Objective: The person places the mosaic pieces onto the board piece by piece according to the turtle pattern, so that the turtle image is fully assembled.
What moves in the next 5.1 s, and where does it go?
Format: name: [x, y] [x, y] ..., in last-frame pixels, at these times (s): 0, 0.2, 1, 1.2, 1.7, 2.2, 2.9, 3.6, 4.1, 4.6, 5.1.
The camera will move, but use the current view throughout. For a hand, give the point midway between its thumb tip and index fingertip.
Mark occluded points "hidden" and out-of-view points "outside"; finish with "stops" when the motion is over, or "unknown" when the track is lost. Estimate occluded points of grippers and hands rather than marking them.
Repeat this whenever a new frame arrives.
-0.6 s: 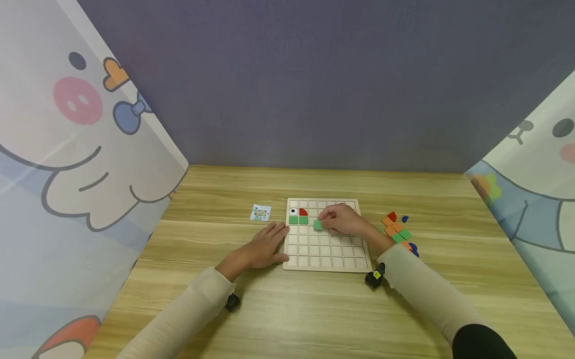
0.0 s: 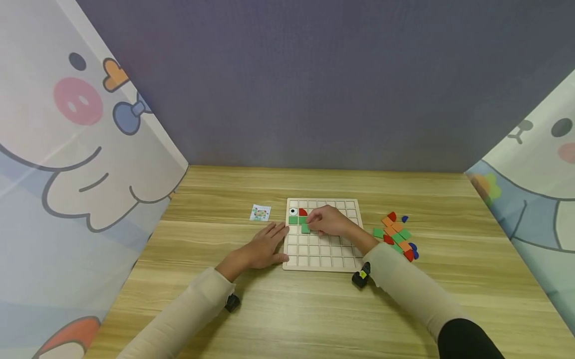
red quarter-circle tile: [392, 216] [392, 216] [392, 216] [392, 216] [392, 216] [392, 216] [392, 216] [393, 214] [395, 213] [390, 213] [373, 211]
right hand: [306, 228] [305, 229] [307, 227] [314, 225] [335, 219] [362, 212] [391, 210] [395, 218] [395, 219] [392, 216] [377, 212]

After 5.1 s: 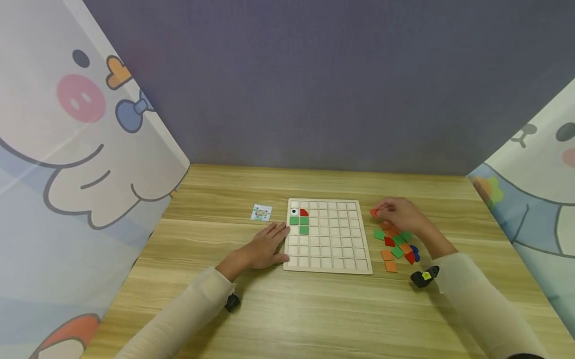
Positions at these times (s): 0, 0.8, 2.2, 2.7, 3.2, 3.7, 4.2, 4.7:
red quarter-circle tile: [375, 212] [346, 215] [309, 238] [304, 240] stops
right hand: [379, 214] [348, 216] [309, 237] [304, 241] [303, 242] [307, 240] [321, 231] [344, 223]

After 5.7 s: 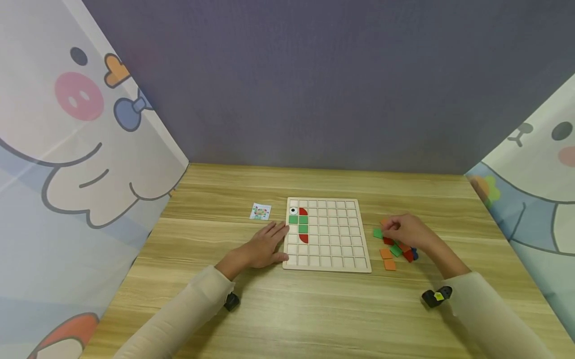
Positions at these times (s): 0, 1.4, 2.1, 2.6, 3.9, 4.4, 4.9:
red quarter-circle tile: [387, 240] [389, 237] [389, 234] [374, 231] [340, 219] [321, 220] [314, 220]
right hand: [386, 236] [389, 245] [385, 241] [377, 234] [338, 220] [321, 222] [313, 221]

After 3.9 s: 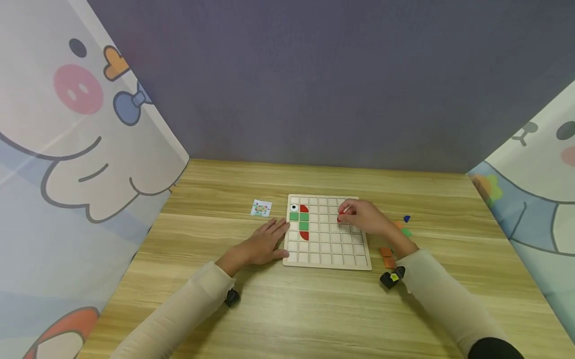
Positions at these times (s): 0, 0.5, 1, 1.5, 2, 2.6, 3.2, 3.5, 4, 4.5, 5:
red quarter-circle tile: [341, 217] [322, 218] [315, 218] stops
right hand: [339, 218] [322, 220] [314, 218] [315, 219] [318, 221] [330, 220] [361, 213] [378, 214] [386, 222] [389, 223] [393, 224]

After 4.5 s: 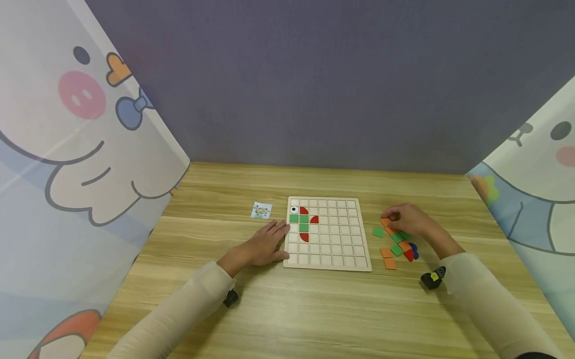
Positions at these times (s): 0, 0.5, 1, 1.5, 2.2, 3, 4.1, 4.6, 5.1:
orange square tile: [385, 221] [387, 221] [383, 214] [364, 214] [340, 219] [320, 226] [313, 228] stops
right hand: [388, 224] [391, 224] [387, 213] [367, 214] [341, 219] [321, 227] [318, 226] [336, 224] [358, 224]

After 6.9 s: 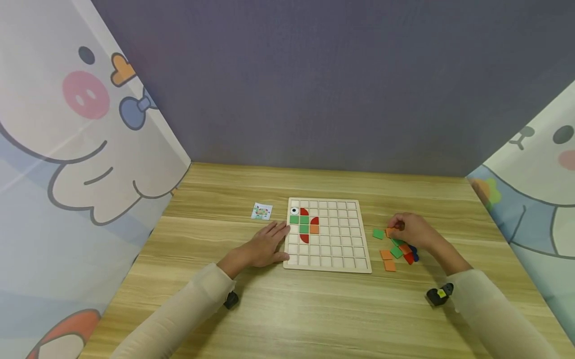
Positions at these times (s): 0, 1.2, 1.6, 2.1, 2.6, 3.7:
orange square tile: [390, 232] [377, 227] [357, 226] [335, 232] [320, 237] [313, 239]
right hand: [393, 235] [380, 227] [360, 227] [337, 232] [322, 237] [314, 240]

